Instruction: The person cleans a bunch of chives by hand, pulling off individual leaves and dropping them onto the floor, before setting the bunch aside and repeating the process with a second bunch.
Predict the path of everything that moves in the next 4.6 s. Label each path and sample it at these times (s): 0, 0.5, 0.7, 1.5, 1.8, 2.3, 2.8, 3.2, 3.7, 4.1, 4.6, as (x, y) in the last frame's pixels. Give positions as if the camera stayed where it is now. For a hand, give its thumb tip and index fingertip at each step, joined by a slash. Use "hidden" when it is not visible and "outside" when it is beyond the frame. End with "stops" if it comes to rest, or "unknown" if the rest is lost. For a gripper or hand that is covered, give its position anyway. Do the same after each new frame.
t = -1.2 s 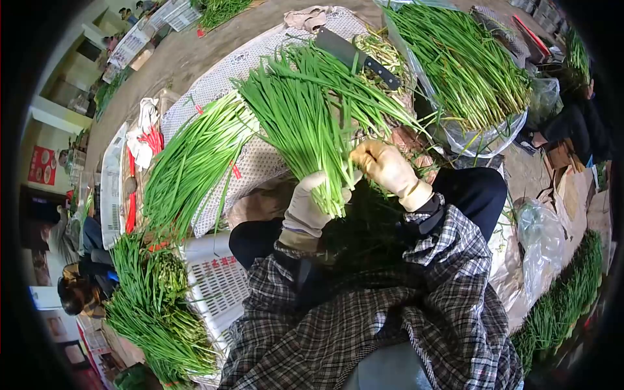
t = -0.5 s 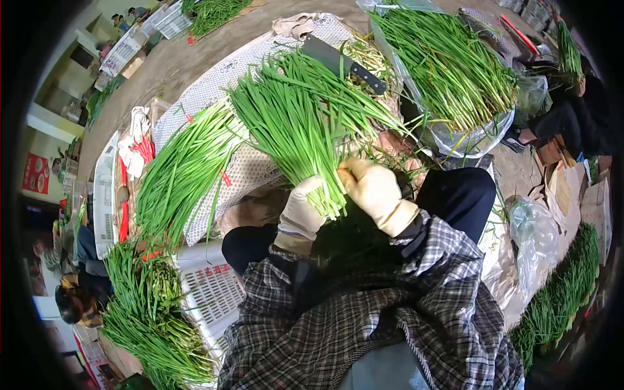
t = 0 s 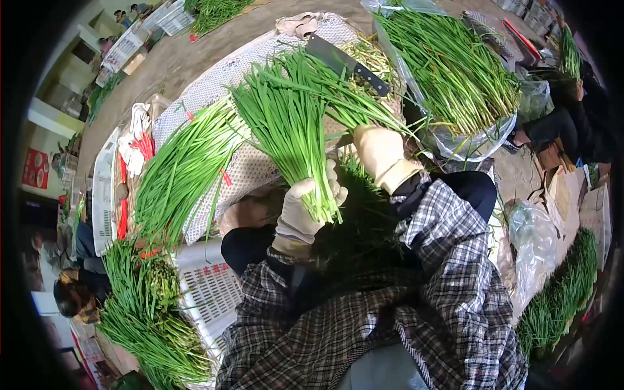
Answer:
large bunch of green chives: (291, 136) (289, 138) (289, 139) (290, 136) (290, 136) (292, 136) (296, 134) (300, 132) stops
few loose chive stalks: (361, 98) (361, 98) (361, 98) (361, 98) (361, 98) (361, 98) (361, 98) (361, 98) (361, 98) (362, 100) (346, 99)
left hand: (313, 180)/(331, 165) (306, 181)/(326, 162) (308, 182)/(328, 162) (307, 179)/(327, 166) (308, 180)/(327, 165) (307, 181)/(328, 165) (320, 179)/(332, 162) (325, 176)/(341, 161) (325, 177)/(341, 158) (324, 176)/(343, 162) (328, 181)/(348, 164)
right hand: (357, 140)/(361, 139) (368, 205)/(366, 203) (363, 188)/(368, 185) (338, 176)/(341, 157) (341, 167)/(343, 150) (334, 158)/(329, 159) (351, 144)/(342, 154) (349, 206)/(357, 198) (362, 174)/(366, 174) (409, 132)/(417, 128) (388, 132)/(397, 137)

